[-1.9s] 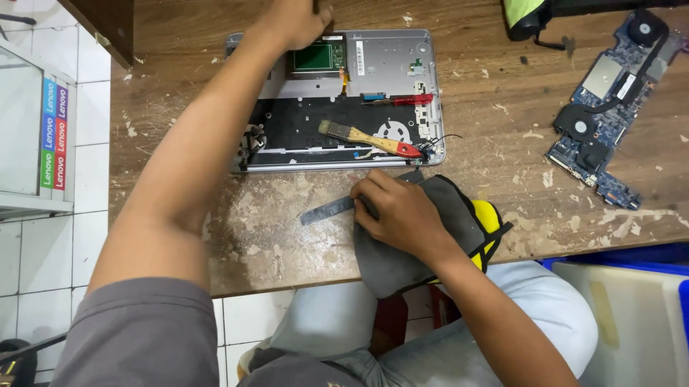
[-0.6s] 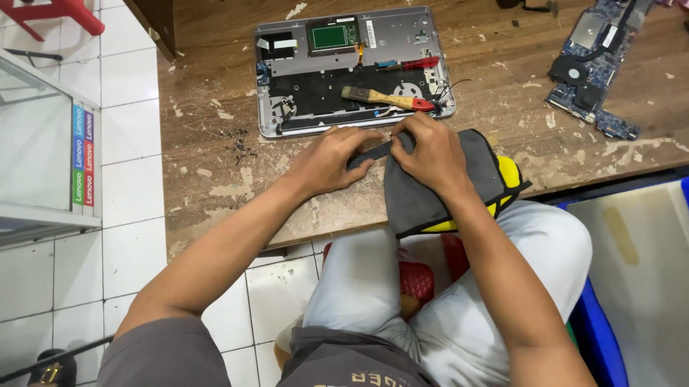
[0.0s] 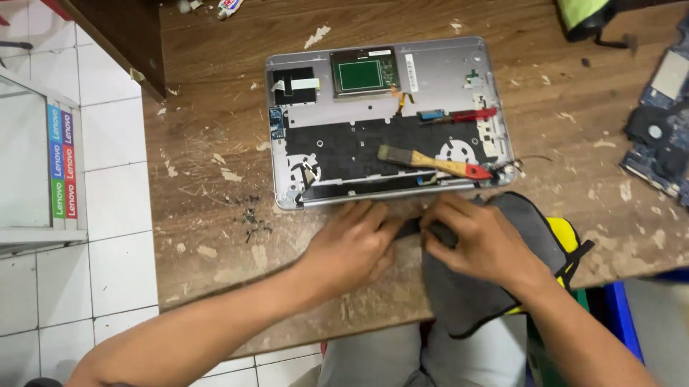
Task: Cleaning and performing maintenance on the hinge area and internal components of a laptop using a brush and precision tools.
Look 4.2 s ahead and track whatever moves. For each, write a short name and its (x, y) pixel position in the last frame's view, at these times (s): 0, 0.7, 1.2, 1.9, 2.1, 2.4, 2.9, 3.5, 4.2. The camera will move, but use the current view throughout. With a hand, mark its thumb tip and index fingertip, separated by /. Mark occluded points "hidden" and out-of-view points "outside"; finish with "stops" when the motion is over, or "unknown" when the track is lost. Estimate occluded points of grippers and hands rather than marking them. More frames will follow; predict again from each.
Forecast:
grey and yellow microfiber cloth: (501, 260) (482, 211) (483, 213) (484, 213) (489, 214) (487, 207) (487, 210) (491, 216) (491, 219)
long dark plastic hinge cover strip: (407, 228) (397, 207) stops
left hand: (393, 245)/(398, 225) (370, 222)/(388, 202) (377, 233)/(376, 215) (373, 238)/(386, 210) (371, 238)/(384, 211) (372, 239)/(383, 215) (375, 237)/(382, 214) (380, 231)/(382, 213) (380, 232)/(382, 214)
right hand: (422, 229)/(428, 221) (411, 199)/(416, 201) (414, 211)/(418, 210) (418, 200)/(424, 205) (422, 197)/(432, 204) (424, 185)/(435, 196) (416, 203)/(431, 207) (418, 206)/(429, 208) (423, 197)/(430, 203)

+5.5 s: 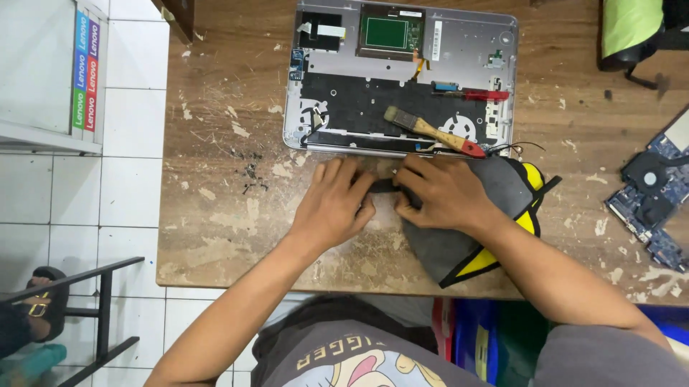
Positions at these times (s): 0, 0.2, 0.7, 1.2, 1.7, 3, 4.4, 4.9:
grey and yellow microfiber cloth: (472, 218) (469, 222) (468, 224) (460, 224) (444, 230) (461, 222) (443, 211) (447, 212)
long dark plastic hinge cover strip: (381, 186) (375, 186) (359, 201) (360, 200) (364, 225) (392, 246) stops
left hand: (367, 198)/(369, 182) (360, 199)/(366, 182) (350, 203)/(351, 186) (366, 209)/(351, 181) (367, 223)/(362, 180) (402, 244)/(363, 209) (400, 246)/(356, 203) (401, 248)/(353, 207)
right hand: (400, 193)/(404, 187) (400, 201)/(399, 198) (394, 213)/(394, 213) (385, 220)/(389, 222) (370, 217)/(372, 218) (380, 228)/(384, 222) (370, 214)/(377, 212) (373, 221)/(380, 222)

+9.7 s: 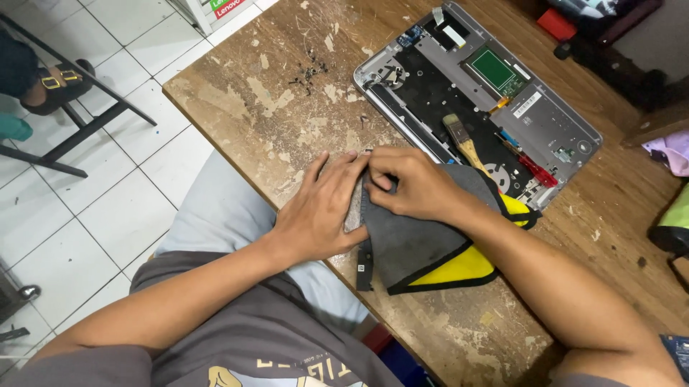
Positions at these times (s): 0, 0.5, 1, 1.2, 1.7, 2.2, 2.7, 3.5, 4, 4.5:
long dark plastic hinge cover strip: (365, 218) (365, 220) (365, 218) (364, 218) (366, 218) (365, 216) (365, 217) (352, 212) (334, 226) (333, 226)
left hand: (380, 225)/(366, 158) (374, 226)/(368, 158) (372, 224)/(369, 155) (372, 223)/(368, 156) (378, 224)/(368, 159) (381, 222)/(368, 163) (380, 222)/(367, 168) (358, 213)/(363, 163) (353, 216)/(358, 160) (356, 215)/(354, 185)
right hand: (367, 184)/(390, 186) (370, 176)/(391, 181) (370, 174)/(390, 181) (366, 183)/(386, 187) (368, 182)/(386, 185) (369, 185)/(387, 188) (368, 183)/(383, 186) (367, 185)/(374, 169) (367, 174)/(371, 161) (369, 172)/(371, 162)

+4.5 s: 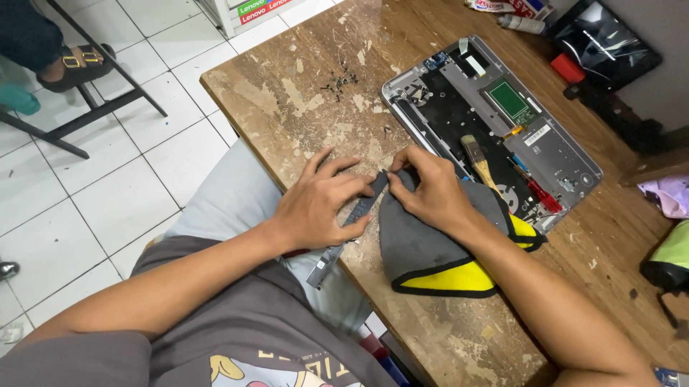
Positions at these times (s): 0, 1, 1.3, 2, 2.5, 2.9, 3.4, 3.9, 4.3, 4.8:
left hand: (372, 219)/(372, 192) (369, 222)/(366, 212) stops
right hand: (387, 181)/(390, 171) (383, 189)/(384, 183) (385, 187)/(384, 183) (388, 187)/(390, 185) (387, 188)/(389, 187) (385, 186)/(384, 183) (381, 185)/(377, 176) (380, 187)/(379, 176) (391, 186)/(392, 178) (389, 183)/(394, 176)

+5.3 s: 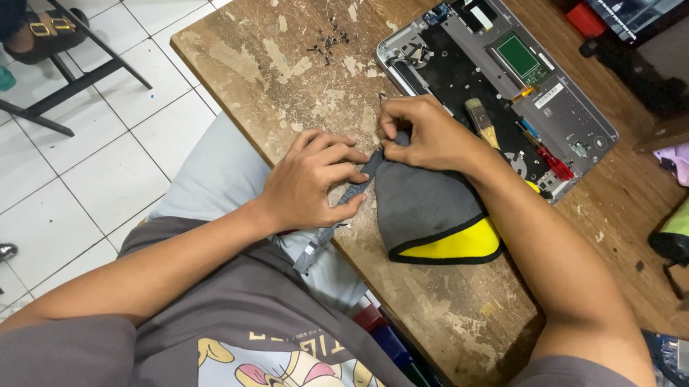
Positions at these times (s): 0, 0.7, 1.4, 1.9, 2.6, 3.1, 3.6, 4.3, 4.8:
right hand: (383, 152)/(390, 144) (375, 155)/(390, 148) (373, 160)/(388, 154) (373, 164)/(387, 158) (372, 164)/(385, 157) (374, 156)/(390, 152) (373, 157)/(388, 151) (368, 156)/(384, 152) (367, 158)/(386, 153)

